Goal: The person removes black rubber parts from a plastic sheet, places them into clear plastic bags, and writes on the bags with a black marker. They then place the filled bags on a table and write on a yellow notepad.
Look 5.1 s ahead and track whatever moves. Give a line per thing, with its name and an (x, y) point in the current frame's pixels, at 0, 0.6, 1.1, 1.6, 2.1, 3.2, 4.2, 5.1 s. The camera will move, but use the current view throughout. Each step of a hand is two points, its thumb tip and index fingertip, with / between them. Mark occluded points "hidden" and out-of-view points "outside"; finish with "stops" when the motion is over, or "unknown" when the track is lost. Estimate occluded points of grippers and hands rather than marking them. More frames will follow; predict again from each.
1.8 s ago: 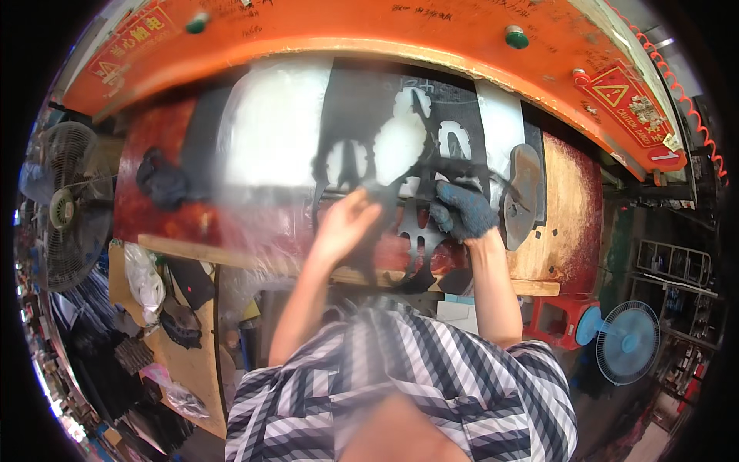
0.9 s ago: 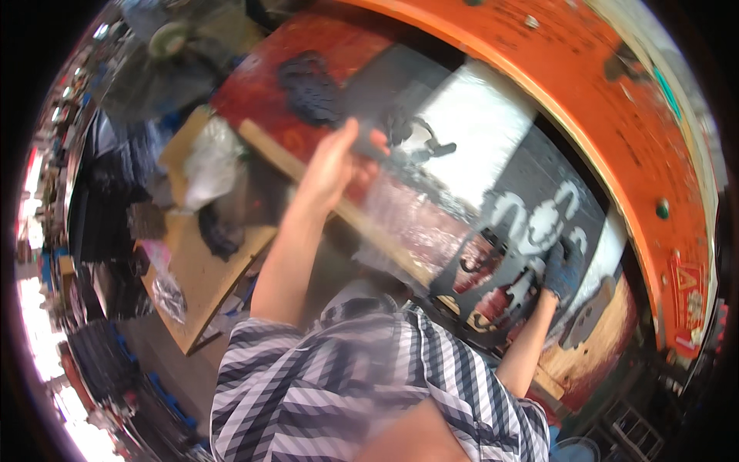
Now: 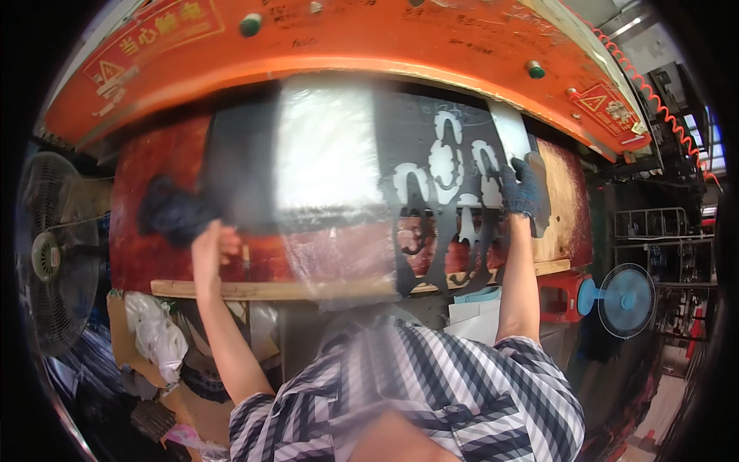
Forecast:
sole-shaped metal cutting die: (536, 194) (569, 200) (553, 203) (544, 183) (406, 159) (407, 164) (407, 164) (474, 153)
black rubber sheet with cutouts: (441, 185) (441, 185) (443, 186) (445, 192) (442, 197) (438, 185) (444, 187) (493, 182)
clear plastic film: (335, 243) (335, 243) (364, 233) (368, 222) (367, 210) (375, 230) (360, 218) (404, 224)
left hand: (216, 216)/(232, 229) (384, 214)/(373, 203) (414, 268)/(411, 266) (369, 219)/(373, 211) (362, 216)/(371, 216) (379, 208)/(373, 203) (386, 224)/(378, 212) (419, 182)/(414, 166)
right hand: (506, 170)/(516, 163) (579, 197)/(564, 180) (565, 199)/(557, 190) (546, 164)/(533, 162) (392, 140)/(411, 130) (480, 164)/(504, 160) (515, 195)/(506, 202) (468, 155)/(484, 134)

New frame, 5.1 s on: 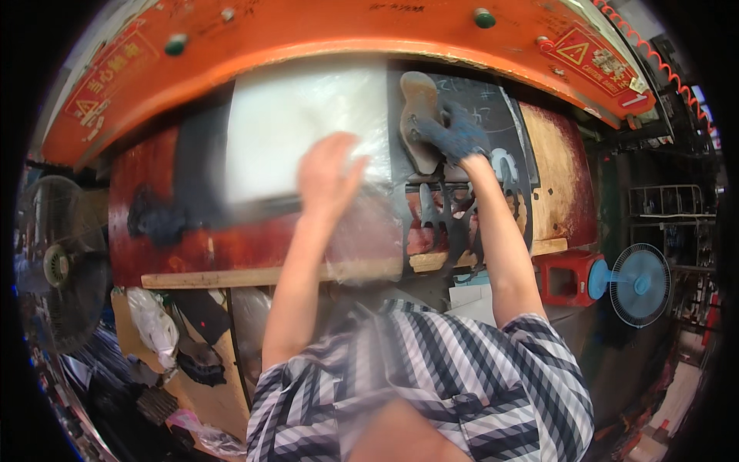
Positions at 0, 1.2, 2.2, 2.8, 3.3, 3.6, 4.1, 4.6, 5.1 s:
sole-shaped metal cutting die: (420, 121) (396, 108) (391, 80) (391, 80) (391, 80) (391, 80) (391, 80) (398, 105) (425, 155)
black rubber sheet with cutouts: (462, 167) (462, 167) (462, 167) (447, 90) (473, 99) (465, 103) (387, 120) (387, 120) (405, 147)
clear plastic film: (364, 208) (366, 109) (366, 109) (366, 109) (366, 109) (366, 109) (366, 109) (366, 109) (350, 203)
red sliding press table with white board: (352, 196) (339, 199) (345, 164) (352, 105) (355, 103) (352, 105) (334, 134) (332, 189) (345, 195)
left hand: (359, 160)/(352, 144) (356, 261)/(356, 247) (357, 216)/(351, 208) (364, 125)/(343, 100) (362, 117)/(344, 99) (359, 124)/(338, 110) (346, 185)/(339, 181) (353, 250)/(341, 240) (387, 221)/(382, 216)
right hand: (418, 125)/(442, 102) (395, 113)/(413, 86) (473, 101)/(467, 115) (502, 80)/(496, 94) (458, 147)/(454, 158) (457, 161)/(451, 169) (446, 126)/(452, 131) (392, 130)/(423, 108) (437, 155)/(428, 139)

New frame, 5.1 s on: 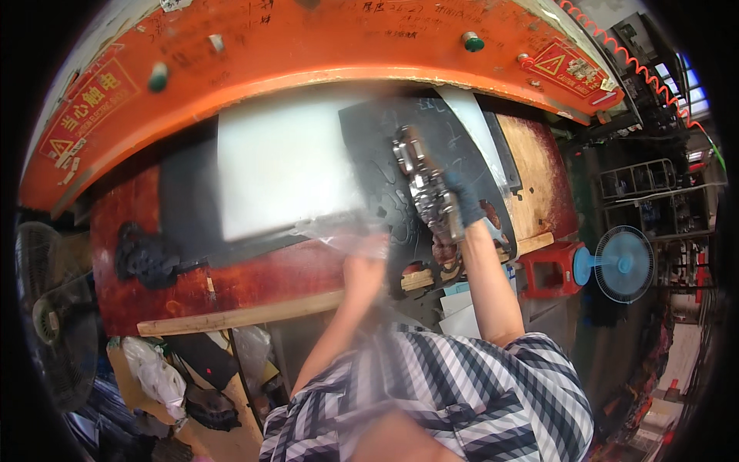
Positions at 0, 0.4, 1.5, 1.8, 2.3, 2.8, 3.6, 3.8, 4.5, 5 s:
sole-shaped metal cutting die: (425, 185) (439, 150) (411, 141) stops
black rubber sheet with cutouts: (418, 185) (410, 194) (420, 198) (432, 195) (428, 187) (416, 189) stops
clear plastic film: (344, 233) (343, 236) (339, 243) (338, 241) (361, 216) (313, 238) stops
red sliding press table with white board: (335, 225) (335, 225) (335, 225) (335, 225) (335, 225) (327, 227) (315, 176) (321, 152) (323, 141) (320, 139)
left hand: (388, 249)/(381, 244) (375, 240)/(368, 235) (351, 234)/(351, 230) (355, 236)/(351, 233) (369, 190)/(365, 198) (329, 288)/(324, 279) (317, 222)/(314, 221) (315, 195)/(308, 190) (311, 155)/(302, 146) (308, 167)/(299, 165)
right hand: (433, 181)/(420, 164) (433, 140)/(438, 129) (458, 183)/(459, 181) (438, 201)/(446, 191) (398, 181)/(420, 159) (424, 162)/(427, 155) (443, 90)/(439, 92) (482, 52)/(470, 57) (424, 134)/(432, 126) (423, 148)/(431, 150)

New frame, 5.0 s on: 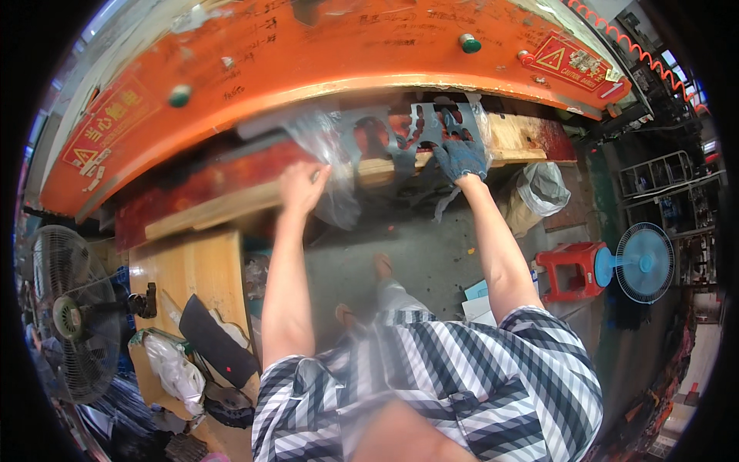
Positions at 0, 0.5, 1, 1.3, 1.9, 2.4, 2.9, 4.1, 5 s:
sole-shaped metal cutting die: (424, 143) (424, 143) (422, 132) (427, 140) (499, 146) (466, 142) (473, 154) (473, 154) hidden
red sliding press table with white board: (341, 144) (339, 185) (350, 235) (362, 242) (362, 242) (362, 242) (371, 240) (369, 224) (375, 238)
left hand: (329, 170)/(321, 169) (340, 236)/(333, 243) (339, 292)/(338, 290) (385, 227)/(379, 208) (403, 195)/(391, 164) (401, 192)/(390, 163) (356, 288)/(358, 281) (346, 287)/(344, 290) (333, 280)/(318, 261)
right hand: (438, 150)/(447, 151) (474, 169)/(480, 168) (393, 158)/(418, 123) (408, 155)/(429, 127) (515, 149)/(499, 121) (457, 173)/(467, 141) (508, 160)/(509, 157) (514, 155)/(516, 150) (486, 274)/(482, 276)

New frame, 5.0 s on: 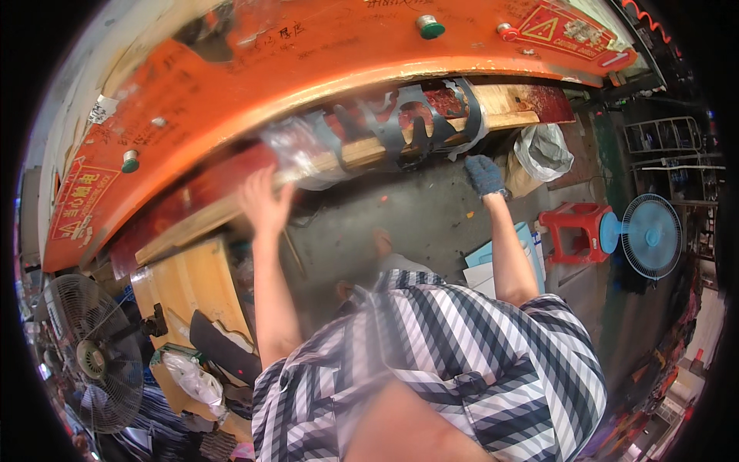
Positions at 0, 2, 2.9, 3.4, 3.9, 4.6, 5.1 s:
sole-shaped metal cutting die: hidden (476, 103) (511, 118) stops
black rubber sheet with cutouts: (398, 125) (398, 125) (386, 140) (359, 146) (348, 154) stops
clear plastic film: (294, 148) (294, 148) (294, 217) (256, 232) (243, 249) stops
bunch of black rubber cut pieces: hidden hidden (314, 130) (509, 70) (304, 136) (304, 113) (354, 93)
red sliding press table with white board: (329, 139) (337, 203) stops
left hand: (289, 183)/(271, 166) (310, 288)/(299, 281) (308, 210)/(322, 199) (284, 220)/(294, 216) (229, 257)/(217, 238) (330, 196)/(325, 185) (331, 158)/(332, 142)
right hand: (466, 159)/(464, 164) (483, 87)/(474, 85) (354, 127)/(356, 120) (529, 49)/(523, 51) (305, 158)/(305, 118) (331, 127)/(339, 103) (369, 100)/(367, 86)

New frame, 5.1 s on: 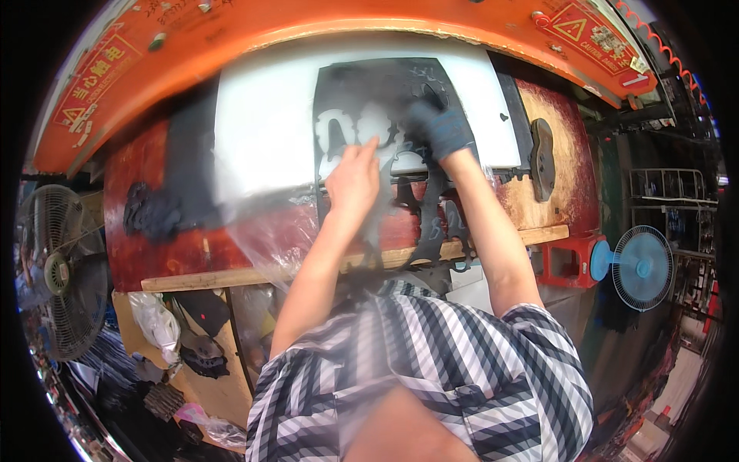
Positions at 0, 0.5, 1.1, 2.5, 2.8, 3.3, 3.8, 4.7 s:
black rubber sheet with cutouts: (390, 156) (390, 156) (390, 156) (390, 156) (390, 156) (390, 156) (390, 156) (404, 198)
clear plastic film: (271, 225) (271, 225) (271, 225) (271, 225) (271, 225) (271, 225) (271, 225) (284, 284)
bunch of black rubber cut pieces: (410, 104) (535, 135) (455, 120) (136, 260) (149, 268) (147, 272) (116, 295) hidden
left hand: (371, 161)/(375, 145) (443, 176)/(447, 150) (432, 161)/(427, 140) (211, 306)/(210, 301) (218, 323)/(216, 319) (218, 330)/(215, 328) (219, 329)/(217, 329) (342, 305)/(329, 274)
right hand: (421, 114)/(421, 98) (500, 129)/(497, 117) (461, 149)/(461, 138) (138, 244)/(134, 242) (170, 274)/(162, 265) (137, 261)/(146, 250) (121, 306)/(109, 298) (497, 269)/(493, 271)

